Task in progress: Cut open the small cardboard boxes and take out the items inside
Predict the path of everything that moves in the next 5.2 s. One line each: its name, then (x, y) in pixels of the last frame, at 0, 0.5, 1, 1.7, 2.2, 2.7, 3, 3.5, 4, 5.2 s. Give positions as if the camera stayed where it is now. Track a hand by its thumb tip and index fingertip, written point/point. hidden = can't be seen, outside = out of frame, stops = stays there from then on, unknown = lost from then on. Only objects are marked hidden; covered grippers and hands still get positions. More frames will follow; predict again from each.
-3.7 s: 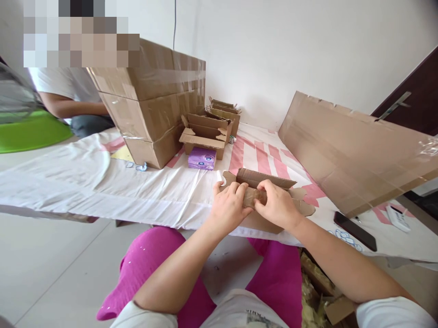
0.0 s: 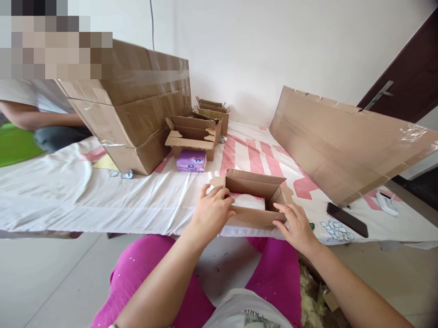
small open cardboard box with a wipes pack inside: (253, 202) (254, 201) (253, 200) (254, 200) (256, 201) (258, 213) (256, 222) (257, 226) stops
left hand: (233, 210)/(233, 205) (231, 223)/(230, 222) (232, 220)/(232, 214) (238, 223)/(234, 208) (239, 229)/(235, 211) (232, 197)/(226, 187) (235, 190)/(234, 187) (237, 195)/(235, 199) stops
right hand: (276, 218)/(273, 209) (266, 206)/(267, 182) (259, 203)/(255, 188) (257, 215)/(251, 204) (256, 221)/(252, 206) (254, 227)/(253, 210) (256, 230)/(250, 211) (273, 235)/(259, 228) (261, 194)/(255, 195) (268, 209)/(267, 209)

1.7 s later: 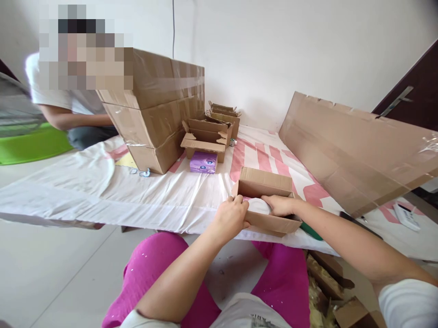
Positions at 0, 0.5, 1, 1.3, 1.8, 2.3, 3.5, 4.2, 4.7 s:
small open cardboard box with a wipes pack inside: (265, 204) (267, 205) (269, 217) (268, 226) (270, 230) stops
left hand: (248, 226)/(245, 211) (250, 232)/(246, 214) (244, 199)/(238, 189) (248, 192)/(247, 190) (250, 197)/(248, 202) stops
right hand: (267, 219)/(261, 208) (266, 225)/(262, 210) (264, 231)/(263, 214) (266, 234)/(260, 214) (285, 240)/(271, 232) (273, 198)/(267, 199) (280, 214)/(279, 214) (289, 214)/(284, 206) (280, 217)/(277, 204)

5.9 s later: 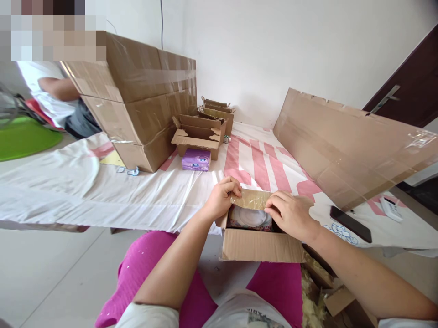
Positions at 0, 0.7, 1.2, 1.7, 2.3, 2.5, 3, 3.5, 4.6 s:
small open cardboard box with a wipes pack inside: (262, 225) (262, 224) (262, 223) (263, 224) (260, 212) stops
green utility knife: hidden hidden hidden hidden (307, 225) (307, 225) (300, 221) (325, 190) (291, 182)
left hand: (238, 194)/(239, 199) (239, 194)/(240, 198) (238, 193)/(239, 198) (238, 194)/(239, 199) (227, 191)/(233, 191) (227, 191)/(233, 191) (230, 191)/(234, 192) (228, 191)/(234, 193) (226, 192)/(234, 193)
right hand: (268, 207)/(269, 211) (266, 206)/(265, 210) (265, 204)/(265, 210) (261, 204)/(262, 208) (295, 188)/(290, 184) (305, 190)/(303, 188) (298, 221)/(295, 212) (314, 187)/(313, 185) (281, 186)/(283, 188)

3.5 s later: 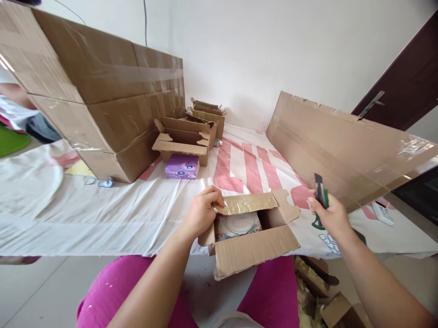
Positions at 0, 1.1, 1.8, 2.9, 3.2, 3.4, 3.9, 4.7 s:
green utility knife: (321, 201) (285, 194) (290, 201) (312, 242) (312, 241) (326, 244) (302, 215) (256, 206)
left hand: (215, 206)/(222, 209) (213, 208)/(222, 208) (214, 207)/(223, 208) (216, 206)/(223, 208) (215, 206)/(223, 207) (214, 207)/(223, 208) (219, 209)/(223, 207) (222, 212)/(227, 212)
right hand: (310, 198)/(308, 194) (274, 197)/(277, 199) (282, 202)/(282, 204) (305, 246)/(307, 246) (306, 245)/(305, 233) (313, 239)/(317, 236) (288, 208)/(283, 205) (258, 205)/(263, 212)

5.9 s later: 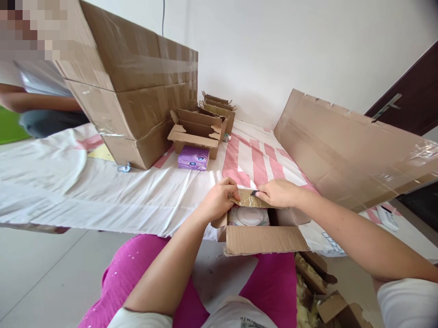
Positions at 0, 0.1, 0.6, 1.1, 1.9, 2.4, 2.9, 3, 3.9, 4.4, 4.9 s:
green utility knife: (257, 193) (257, 193) (256, 197) (257, 194) (256, 196) (255, 201) (257, 200) (266, 197) (257, 206) (249, 198) (247, 192)
right hand: (257, 193)/(263, 197) (257, 194)/(263, 198) (257, 196)/(263, 200) (257, 196)/(263, 200) (256, 196)/(262, 202) (255, 200)/(262, 206) (256, 206)/(264, 209) (258, 208)/(260, 202) (254, 204)/(249, 205) (249, 199)/(247, 196) (247, 194)/(248, 192)

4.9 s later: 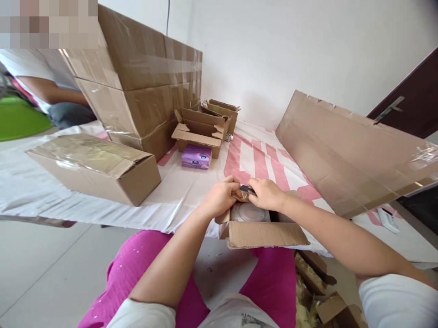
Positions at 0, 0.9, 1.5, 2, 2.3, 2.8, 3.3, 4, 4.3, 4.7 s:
green utility knife: (249, 190) (250, 192) (264, 199) (274, 201) (250, 190) (241, 189) (269, 198) (259, 192) stops
left hand: (238, 196)/(239, 200) (239, 199)/(236, 202) (234, 199)/(236, 194) (235, 198)/(231, 198) (238, 196)/(232, 199) (234, 195)/(229, 199) (243, 198)/(241, 199) (237, 195)/(239, 199) (250, 203)/(245, 197) (233, 186)/(234, 192)
right hand: (249, 193)/(249, 191) (246, 196)/(252, 198) (248, 192)/(250, 194) (248, 190)/(245, 189) (242, 194)/(245, 195) (241, 193)/(241, 191) (249, 186)/(251, 190) (252, 207)/(251, 191) stops

